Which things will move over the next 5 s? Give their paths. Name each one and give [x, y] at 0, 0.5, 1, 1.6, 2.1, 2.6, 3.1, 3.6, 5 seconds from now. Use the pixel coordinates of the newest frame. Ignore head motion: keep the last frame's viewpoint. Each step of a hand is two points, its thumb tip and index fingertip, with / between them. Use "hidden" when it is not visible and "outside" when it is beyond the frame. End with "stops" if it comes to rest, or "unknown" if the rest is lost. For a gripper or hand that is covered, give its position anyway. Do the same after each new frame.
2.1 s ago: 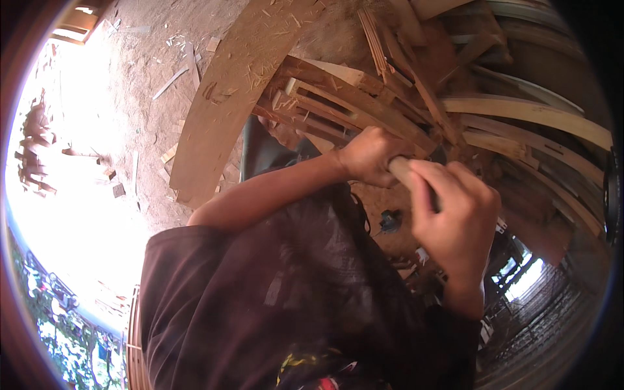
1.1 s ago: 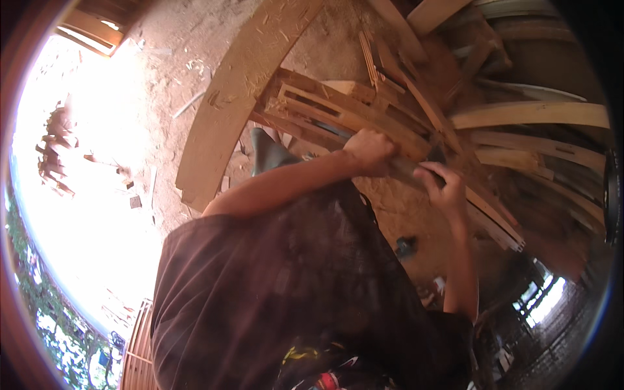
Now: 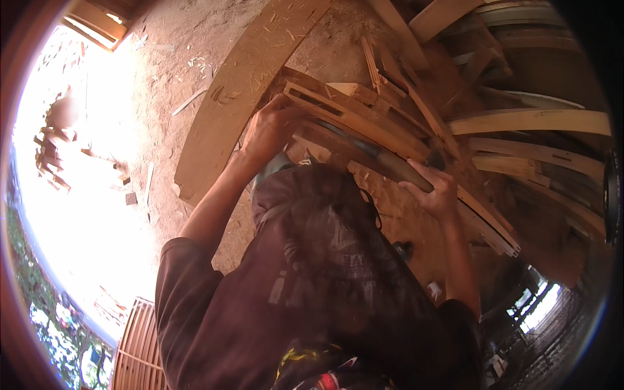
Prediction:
wood-handled chisel: [382, 156] [384, 160] [379, 151] [347, 137] [375, 154] [399, 180] [384, 167] [391, 164] [386, 160]
left hand: [298, 122]/[307, 114] [295, 112]/[302, 108] [297, 116]/[303, 107] [277, 93]/[279, 77] [242, 103]/[231, 81] [393, 187]/[418, 151] [376, 170]/[389, 160] [380, 162]/[388, 151] [381, 168]/[380, 151]
right hand: [402, 187]/[411, 162] [403, 190]/[411, 167] [398, 185]/[409, 163] [345, 140]/[360, 141] [383, 158]/[393, 157] [434, 223]/[428, 181] [401, 178]/[407, 163] [427, 191]/[428, 170] [425, 179]/[422, 162]

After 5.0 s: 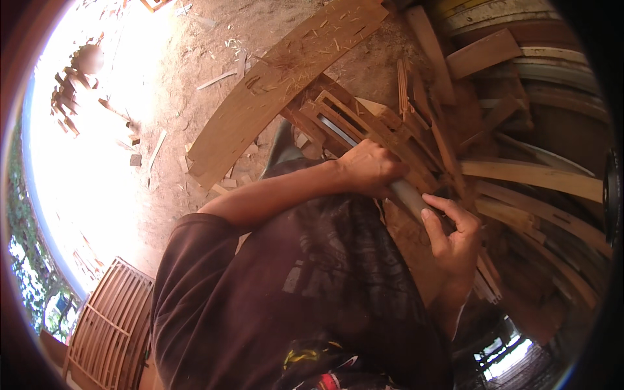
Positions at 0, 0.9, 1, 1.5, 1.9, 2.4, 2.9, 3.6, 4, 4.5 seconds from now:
wood-handled chisel: [397, 186] [388, 168] [402, 195] [388, 170] [396, 174] [404, 178] [407, 190] [399, 186] [397, 183] [401, 196]
left hand: [390, 192]/[393, 176] [393, 179]/[403, 164] [396, 199]/[407, 187] [382, 181]/[393, 165] [339, 138]/[344, 119] [397, 190]/[404, 176] [383, 185]/[392, 175] [384, 189]/[392, 179] [381, 184]/[389, 172] [381, 188]/[391, 178]
right hand: [429, 213]/[430, 197] [414, 197]/[416, 190] [421, 225]/[424, 216] [413, 200]/[415, 195] [233, 76]/[252, 72] [420, 199]/[421, 186] [418, 216]/[427, 194] [414, 207]/[420, 196] [411, 201]/[418, 189] [414, 218]/[422, 206]

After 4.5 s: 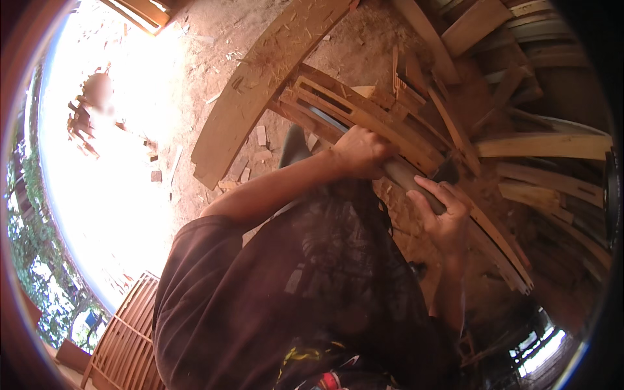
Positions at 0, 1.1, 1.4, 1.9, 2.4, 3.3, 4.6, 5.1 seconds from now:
wood-handled chisel: [390, 166] [453, 149] [449, 138] [418, 130] stops
wide curved wooden board: [256, 80] [256, 80] [274, 55] [220, 81] [203, 118] [141, 95] [341, 297] [357, 264]
left hand: [380, 169]/[389, 156] [370, 109]/[371, 77] [246, 70]/[229, 60] [229, 102]/[229, 118] [231, 141]/[244, 159] [161, 110]/[172, 89] unknown
right hand: [414, 193]/[420, 178] [480, 156]/[481, 156] [470, 145]/[473, 144] [408, 129]/[425, 115] [289, 83]/[288, 54] [323, 111]/[356, 80] [356, 126]/[368, 108] [357, 125]/[366, 112]

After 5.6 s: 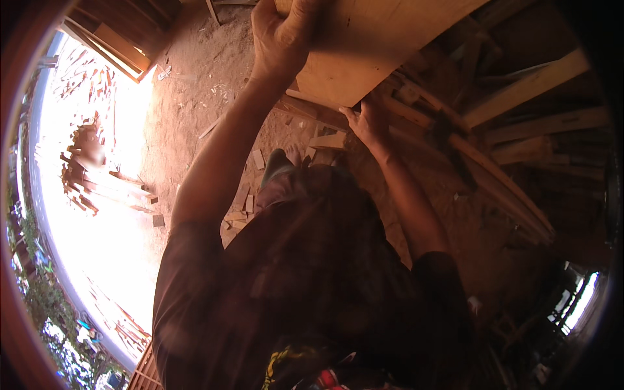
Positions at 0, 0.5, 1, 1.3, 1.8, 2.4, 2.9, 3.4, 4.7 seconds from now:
wide curved wooden board: [375, 29] [356, 20] [350, 13] [348, 18] [348, 18] [374, 31] [368, 34] [362, 36] [169, 56]
left hand: outside [306, 98]/[305, 76] [302, 97]/[305, 80] [249, 98]/[246, 85] [246, 88]/[243, 79] [280, 26]/[296, 17] [307, 28]/[334, 37] [303, 76]/[306, 69] [295, 109]/[288, 92]
right hand: [342, 104]/[349, 93] [335, 107]/[347, 95] [338, 112]/[354, 94] [339, 169]/[351, 156] [350, 150]/[352, 146] [426, 71]/[414, 65] [399, 39]/[388, 33] [348, 110]/[356, 92] [400, 67]/[403, 63]

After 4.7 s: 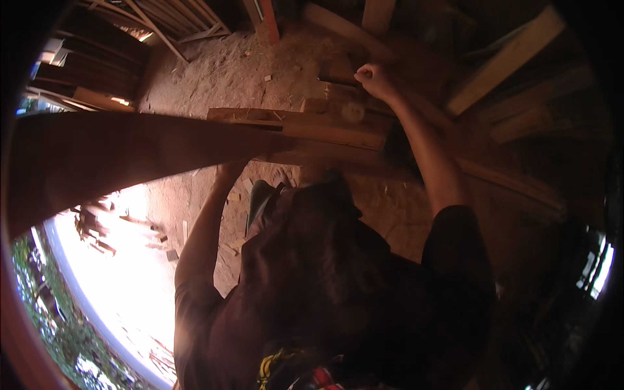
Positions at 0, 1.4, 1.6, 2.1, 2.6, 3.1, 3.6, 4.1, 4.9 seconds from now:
wide curved wooden board: [117, 156] [239, 70] [239, 70] [239, 70] [239, 70] [224, 96] [225, 85] [224, 68] [288, 46]
metal try square: hidden [330, 51] [374, 18] [314, 175] [252, 135] [259, 134] [235, 155] [217, 124] [209, 140]
left hand: [254, 151]/[243, 136] [309, 170]/[293, 157] [307, 185]/[301, 171] [375, 223]/[373, 199] [280, 157]/[272, 154] [281, 156]/[276, 156] [277, 169]/[276, 170] [240, 149]/[236, 138] [237, 136]/[230, 120]
right hand: [353, 77]/[358, 70] [326, 59]/[339, 53] [402, 33]/[398, 33] [369, 206]/[366, 187] [322, 155]/[318, 140] [284, 151]/[282, 128] [282, 148]/[280, 129] [211, 155]/[214, 103] outside

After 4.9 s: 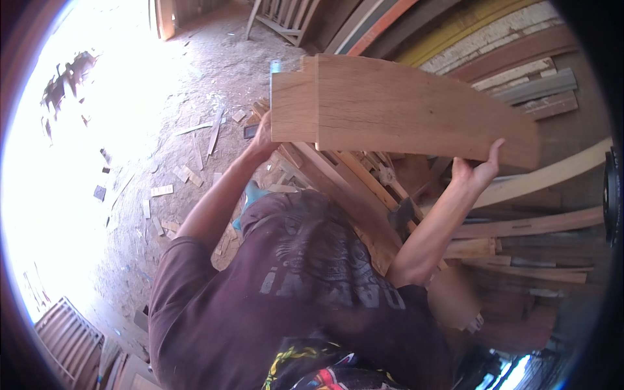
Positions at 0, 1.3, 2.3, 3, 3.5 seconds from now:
wide curved wooden board: [405, 107] [448, 102] [394, 79] [384, 78] [254, 4]
left hand: [299, 129]/[297, 112] [579, 111]/[519, 20] [354, 41]/[333, 27] [269, 27]/[264, 25] [252, 129]/[240, 111]
right hand: [503, 137]/[493, 129] [386, 144]/[396, 131] [334, 150]/[340, 142] [324, 156]/[337, 148] [348, 153]/[349, 143]

